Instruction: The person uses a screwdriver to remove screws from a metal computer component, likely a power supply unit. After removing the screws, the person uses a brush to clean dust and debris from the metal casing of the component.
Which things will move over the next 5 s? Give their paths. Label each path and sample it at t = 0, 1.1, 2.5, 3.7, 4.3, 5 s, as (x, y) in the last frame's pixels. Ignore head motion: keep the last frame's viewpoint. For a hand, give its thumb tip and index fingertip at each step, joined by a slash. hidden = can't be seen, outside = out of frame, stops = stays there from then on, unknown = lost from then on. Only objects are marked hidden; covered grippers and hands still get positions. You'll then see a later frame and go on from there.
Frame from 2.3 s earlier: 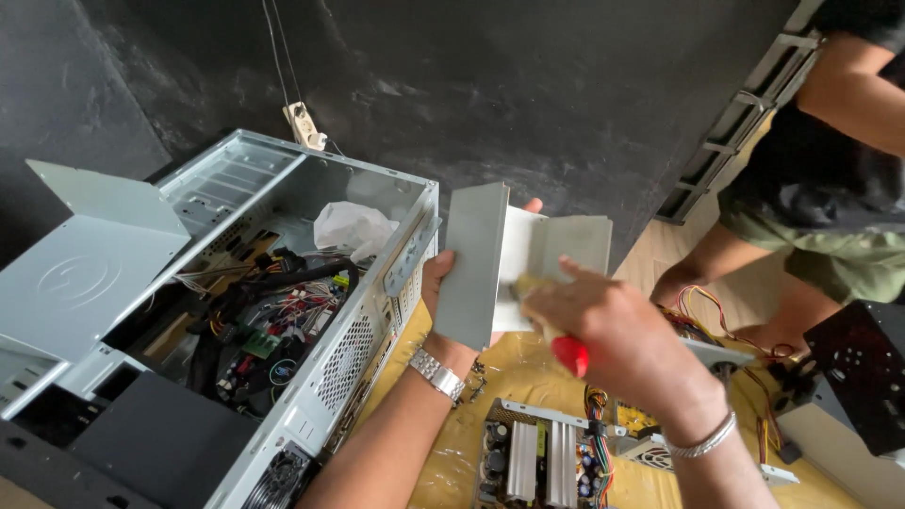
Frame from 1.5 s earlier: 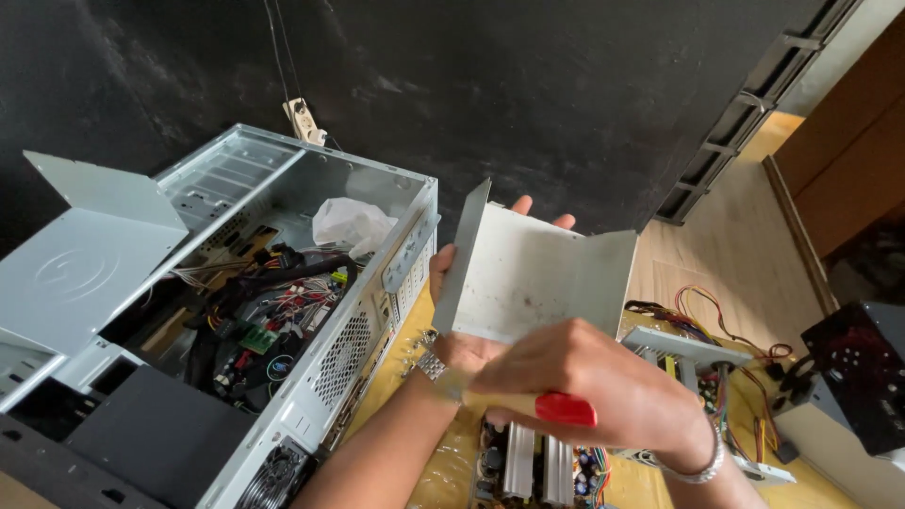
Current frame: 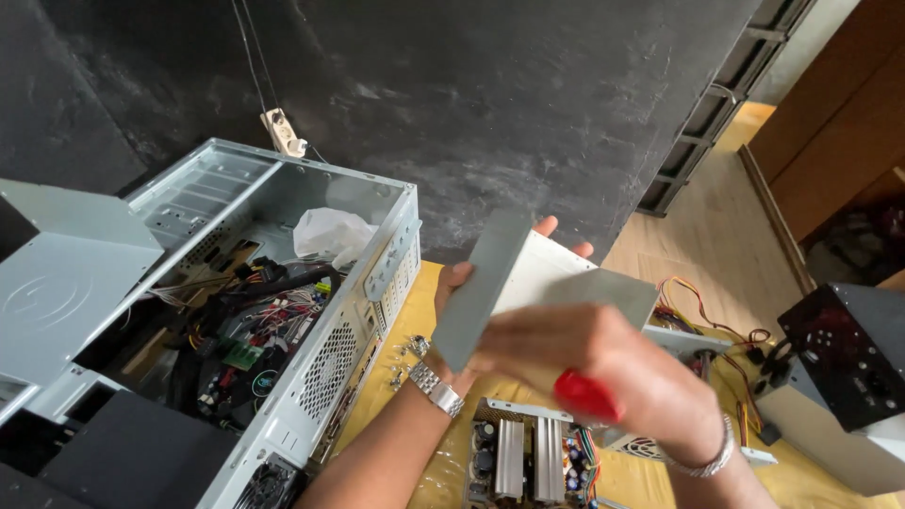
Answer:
grey U-shaped metal power supply cover: (534, 286) (519, 304) (509, 260) (502, 261) (519, 262) (530, 273)
wooden paintbrush with red tip: (563, 385) (592, 336) (615, 293) (658, 245) (640, 250) (700, 268)
left hand: (466, 262)/(554, 225) (491, 280)/(527, 210) (482, 249)/(500, 220) (449, 246)/(477, 225) (433, 247)/(487, 195) (472, 270)/(558, 238)
right hand: (509, 379)/(465, 366) (568, 333)/(556, 340) (589, 305)/(590, 298) (632, 249)/(617, 230) (606, 250)/(623, 271) (641, 243)/(649, 236)

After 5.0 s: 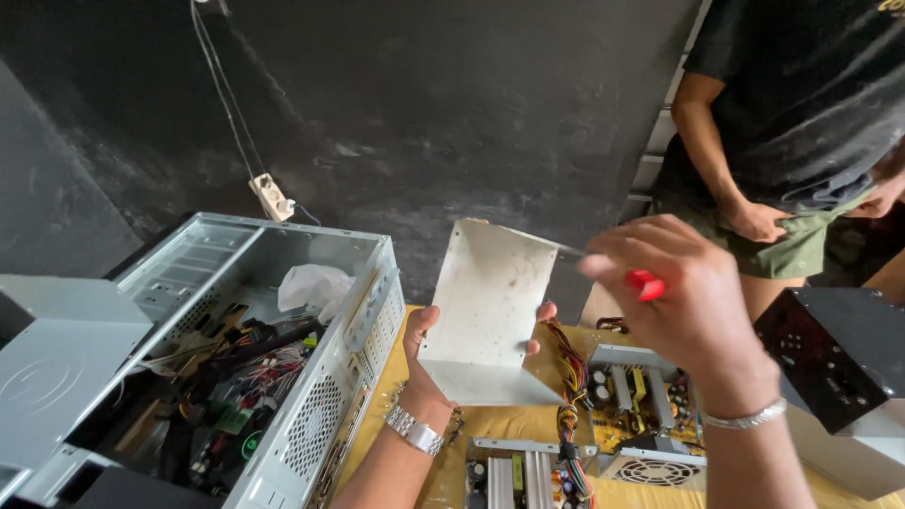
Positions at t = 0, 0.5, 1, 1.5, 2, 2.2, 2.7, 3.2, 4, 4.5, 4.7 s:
grey U-shaped metal power supply cover: (492, 304) (479, 301) (478, 293) (503, 311) (497, 317) (494, 316) (469, 298) (442, 293) (472, 292) (477, 300) (500, 313)
wooden paintbrush with red tip: (636, 281) (585, 338) (539, 339) (527, 347) (546, 323) (546, 318) (545, 316) (528, 334) (585, 298) (550, 312) (545, 321)
left hand: (437, 308)/(515, 269) (425, 310)/(509, 266) (424, 306)/(467, 300) (454, 310)/(492, 285) (459, 324)/(511, 297) (455, 328)/(504, 296) (421, 326)/(457, 282) (406, 328)/(453, 258) (428, 297)/(469, 262) (434, 315)/(473, 269) (483, 329)/(505, 295)
right hand: (581, 266)/(590, 258) (536, 367)/(535, 326) (489, 352)/(482, 317) (484, 346)/(480, 308) (510, 305)/(504, 275) (507, 297)/(505, 269) (506, 305)/(495, 297) (490, 339)/(481, 328) (541, 293)/(538, 280) (506, 305)/(508, 285) (502, 301)/(506, 273)

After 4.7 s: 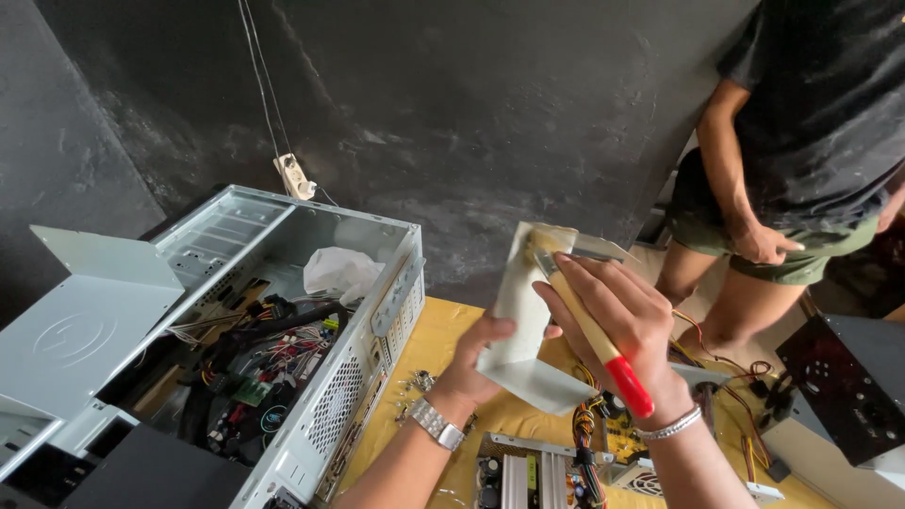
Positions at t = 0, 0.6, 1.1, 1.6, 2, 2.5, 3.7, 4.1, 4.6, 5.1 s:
grey U-shaped metal power supply cover: (532, 311) (511, 303) (526, 315) (515, 310) (507, 296) (535, 293) (545, 248) (536, 247) (518, 248) (520, 267)
wooden paintbrush with red tip: (585, 322) (597, 283) (602, 322) (607, 292) (658, 290) (654, 278) (672, 279) (666, 272) (688, 272) (652, 276)
left hand: (514, 325)/(539, 293) (501, 339)/(528, 281) (513, 344)/(534, 286) (481, 338)/(535, 284) (457, 294)/(519, 245) (468, 269)/(546, 257) (534, 337)/(494, 254) (562, 344)/(463, 255) (517, 306)/(451, 254) (486, 326)/(457, 256)
right hand: (541, 299)/(549, 270) (566, 267)/(576, 259) (557, 284)/(569, 267) (573, 258)/(578, 275) (629, 242)/(625, 230) (624, 242)/(616, 247) (648, 233)/(637, 231) (637, 238)/(631, 234) (651, 225)/(623, 230) (619, 257)/(577, 247)

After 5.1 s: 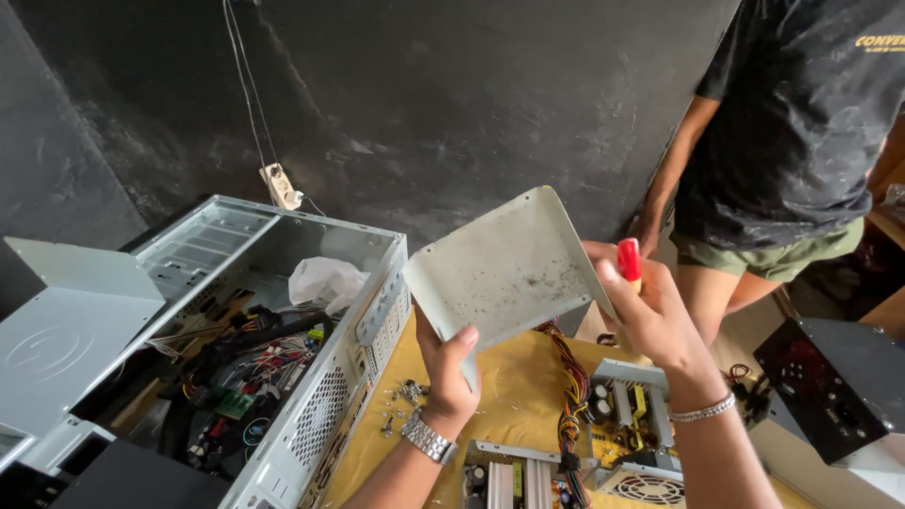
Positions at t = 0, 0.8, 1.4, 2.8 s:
grey U-shaped metal power supply cover: (503, 271) (548, 275) (552, 277) (529, 266)
wooden paintbrush with red tip: (631, 279) (637, 265) (642, 256) (553, 295)
left hand: (471, 329)/(442, 261) (538, 351)/(494, 286) (534, 341)/(494, 277) (520, 310)/(487, 268)
right hand: (599, 260)/(559, 251) (596, 268)/(611, 288) (598, 264)/(627, 288) (523, 279)/(535, 267)

